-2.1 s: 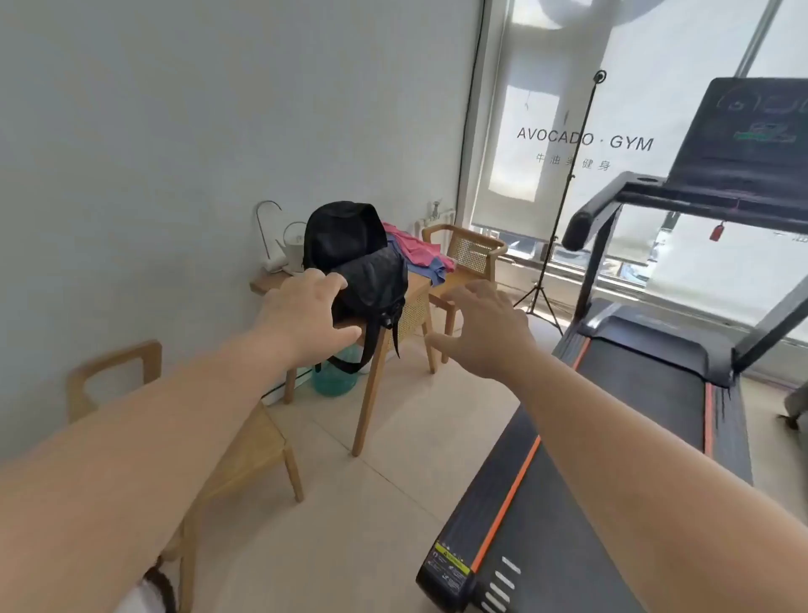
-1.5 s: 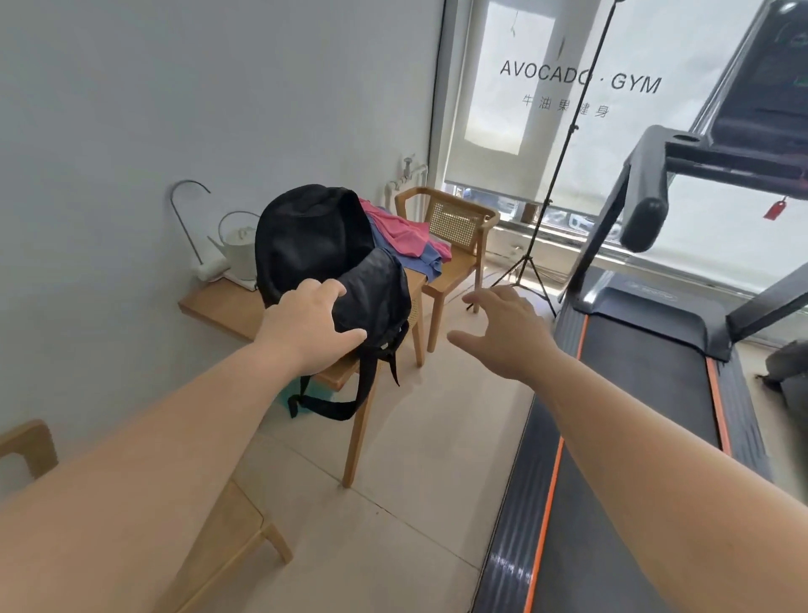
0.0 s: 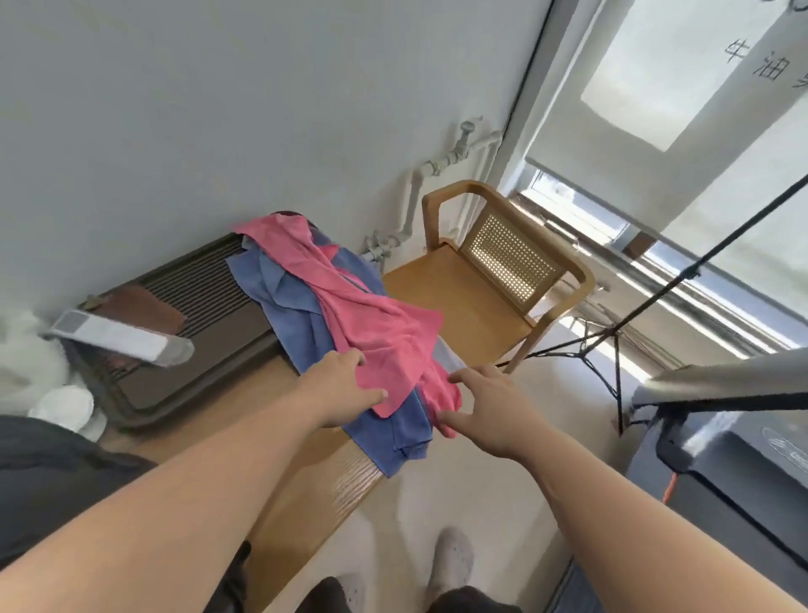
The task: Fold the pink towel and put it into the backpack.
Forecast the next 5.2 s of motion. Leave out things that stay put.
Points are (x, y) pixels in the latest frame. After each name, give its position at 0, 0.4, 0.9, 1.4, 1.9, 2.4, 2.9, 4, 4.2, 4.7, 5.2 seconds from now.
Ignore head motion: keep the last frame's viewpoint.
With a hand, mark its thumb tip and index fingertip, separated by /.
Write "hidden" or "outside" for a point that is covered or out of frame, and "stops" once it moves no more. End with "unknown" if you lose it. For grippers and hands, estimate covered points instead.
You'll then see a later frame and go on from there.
pink towel: (360, 316) (360, 316) (361, 316) (335, 307) (289, 375) (383, 386) (376, 386) (336, 352) (356, 366) (375, 386) (376, 386)
left hand: (386, 392)/(362, 360) (366, 351)/(333, 350) (369, 335)/(355, 343) (336, 333)/(339, 330) (238, 386)/(242, 385) (294, 402)/(282, 424) (260, 400)/(270, 408) (375, 405)/(373, 410) (389, 427)/(384, 433) (355, 377)/(326, 360) (307, 349)/(312, 358)
right hand: (437, 412)/(448, 379) (399, 335)/(394, 312) (393, 314)/(382, 318) (385, 327)/(368, 329) (354, 317)/(348, 305) (430, 303)/(428, 287) (407, 297)/(412, 292) (429, 321)/(420, 314) (458, 340)/(450, 338) (395, 296)/(386, 284) (378, 296)/(372, 298)

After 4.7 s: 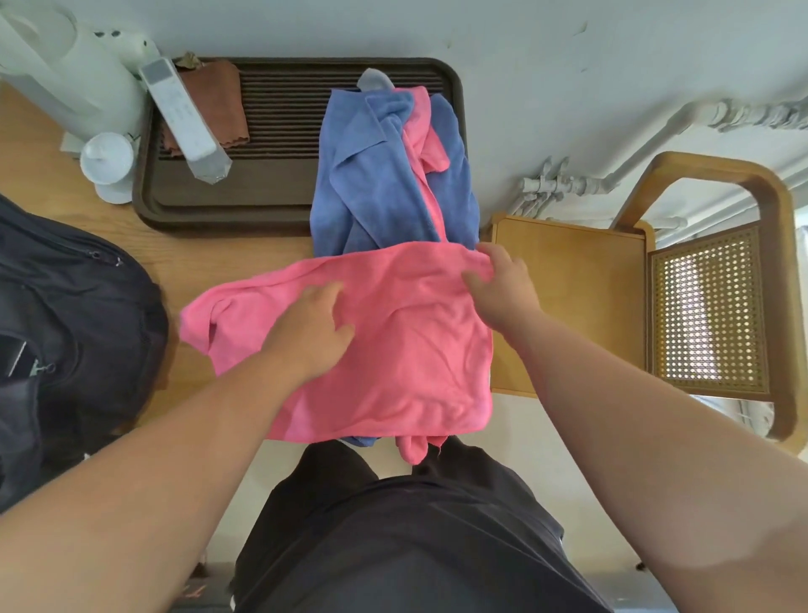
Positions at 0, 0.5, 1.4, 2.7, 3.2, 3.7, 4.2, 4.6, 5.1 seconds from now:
pink towel: (372, 344) (372, 344) (371, 365) (335, 325) (296, 321) (316, 313) (253, 349) (264, 355) (242, 363)
left hand: (347, 324)/(339, 281) (329, 255)/(325, 268) (206, 376)/(187, 339) (201, 330)/(200, 330) (177, 317)/(163, 293) (205, 346)/(210, 323) (143, 352)/(148, 362) (144, 387)/(152, 396) (104, 402)/(106, 398)
right hand: (468, 270)/(477, 245) (449, 254)/(444, 250) (289, 348)/(276, 299) (218, 374)/(221, 330) (174, 307)/(180, 295) (197, 275)/(190, 298) (182, 233)/(151, 229) (196, 260)/(183, 229) (171, 278)/(157, 255)

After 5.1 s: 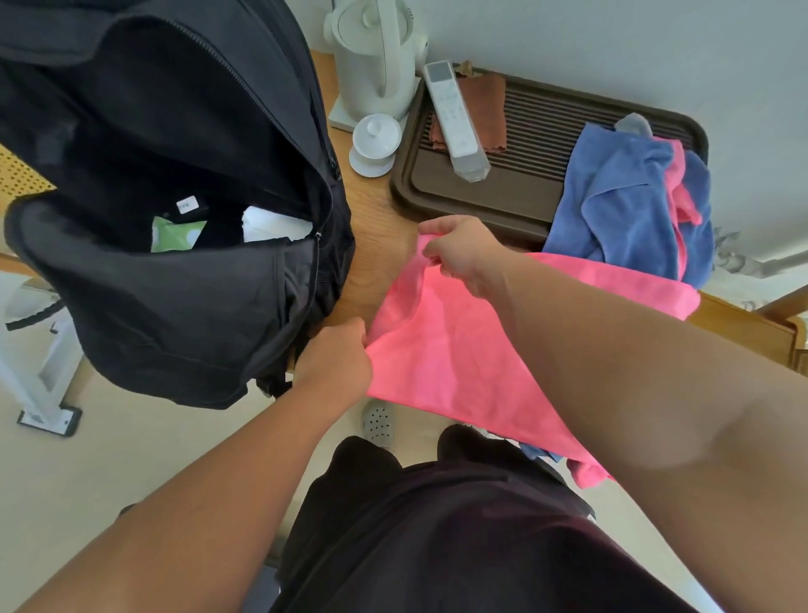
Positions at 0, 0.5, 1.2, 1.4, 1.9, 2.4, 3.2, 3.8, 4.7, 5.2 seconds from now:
pink towel: (480, 351) (575, 360) (589, 372) (562, 370) (575, 311) (458, 282) (456, 319) (454, 324) (482, 325) (494, 325)
left hand: (350, 350)/(358, 348) (485, 399)/(489, 392) (501, 367)/(491, 374) (471, 378)/(454, 374) (453, 388)/(446, 384) (336, 357)/(335, 354) (466, 394)/(452, 385) (437, 406)/(437, 401) (520, 417)/(524, 412) (548, 427)/(544, 419)
right hand: (436, 259)/(420, 234) (557, 261)/(535, 248) (566, 304)/(560, 283) (523, 309)/(493, 277) (481, 291)/(484, 268) (368, 290)/(374, 241) (529, 375)/(512, 305) (470, 326)/(475, 288) (546, 329)/(555, 322) (583, 312)/(575, 301)

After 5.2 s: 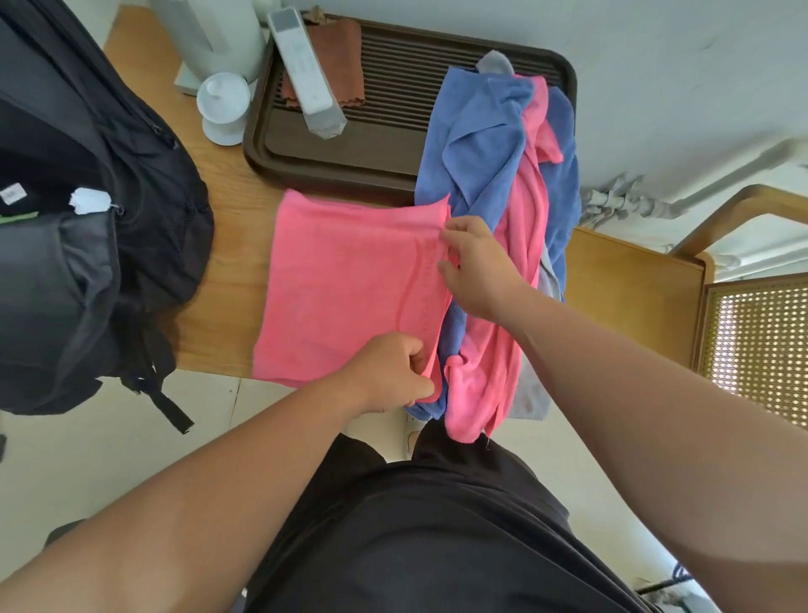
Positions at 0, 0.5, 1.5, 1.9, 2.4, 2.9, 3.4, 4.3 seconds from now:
pink towel: (356, 288) (371, 287) (354, 295) (332, 298) (402, 197) (495, 225) (536, 209) (442, 196)
left hand: (416, 386)/(413, 379) (365, 298)/(360, 295) (290, 228)/(284, 227) (235, 222)/(233, 232) (133, 101)/(103, 104) (493, 267)/(458, 219) (386, 249)/(388, 222) (251, 38)/(271, 39)
right hand: (449, 264)/(444, 255) (417, 254)/(436, 217) (445, 223)/(443, 218) (443, 233)/(433, 219) (542, 123)/(536, 130) (558, 90)/(558, 95) (640, 50)/(648, 38) (708, 98)/(734, 64)

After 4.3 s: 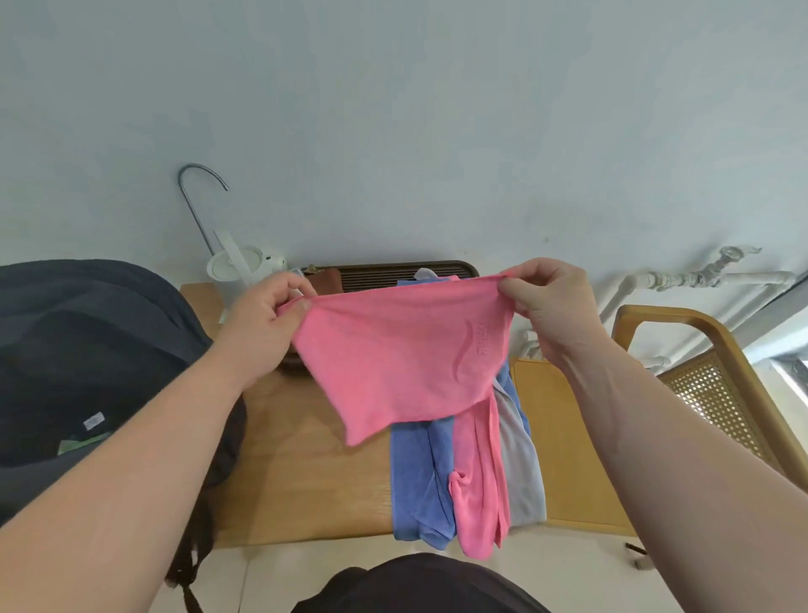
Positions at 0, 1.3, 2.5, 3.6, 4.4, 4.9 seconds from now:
pink towel: (404, 350) (357, 440) (353, 462) (356, 474) (332, 466) (341, 453)
left hand: (306, 303)/(317, 302) (269, 379)/(283, 383) (279, 490)/(288, 485) (301, 461)/(284, 459) (279, 462)/(274, 467) (313, 430)/(312, 408)
right hand: (503, 289)/(500, 279) (430, 374)/(424, 373) (423, 479)/(427, 490) (359, 478)/(369, 432) (326, 475)/(341, 431) (343, 456)/(350, 427)

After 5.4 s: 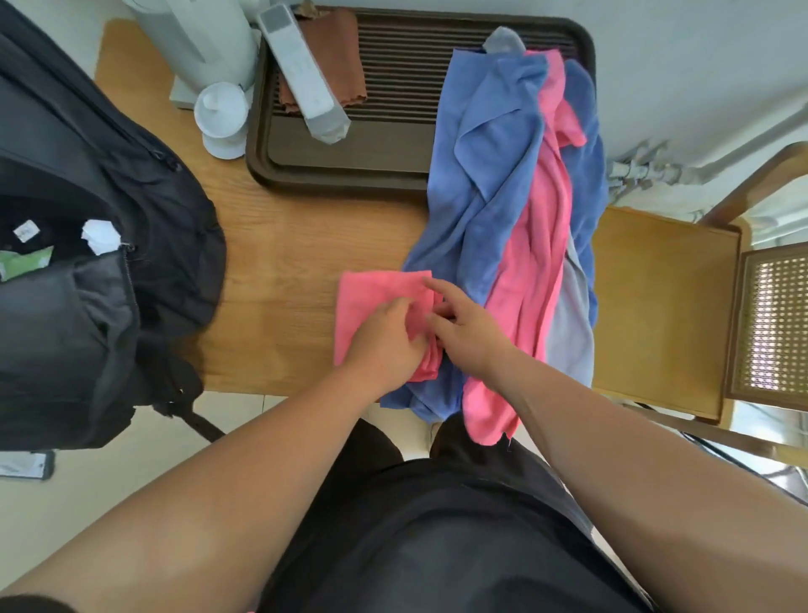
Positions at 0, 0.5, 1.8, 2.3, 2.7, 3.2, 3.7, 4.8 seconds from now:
pink towel: (383, 310) (400, 321) (323, 290) (334, 290) (336, 299) (333, 294) (332, 314) (330, 318)
left hand: (425, 326)/(418, 306) (424, 357)/(379, 288) (291, 269)/(265, 242) (323, 294)/(307, 224) (323, 290)/(311, 260) (317, 297)/(313, 262) (323, 355)/(323, 307) (321, 315)/(319, 272)
right hand: (431, 316)/(418, 282) (425, 333)/(425, 310) (360, 295)/(361, 294) (349, 298)/(354, 229) (354, 298)/(361, 258) (369, 292)/(363, 265) (351, 348)/(368, 310) (331, 328)/(355, 293)

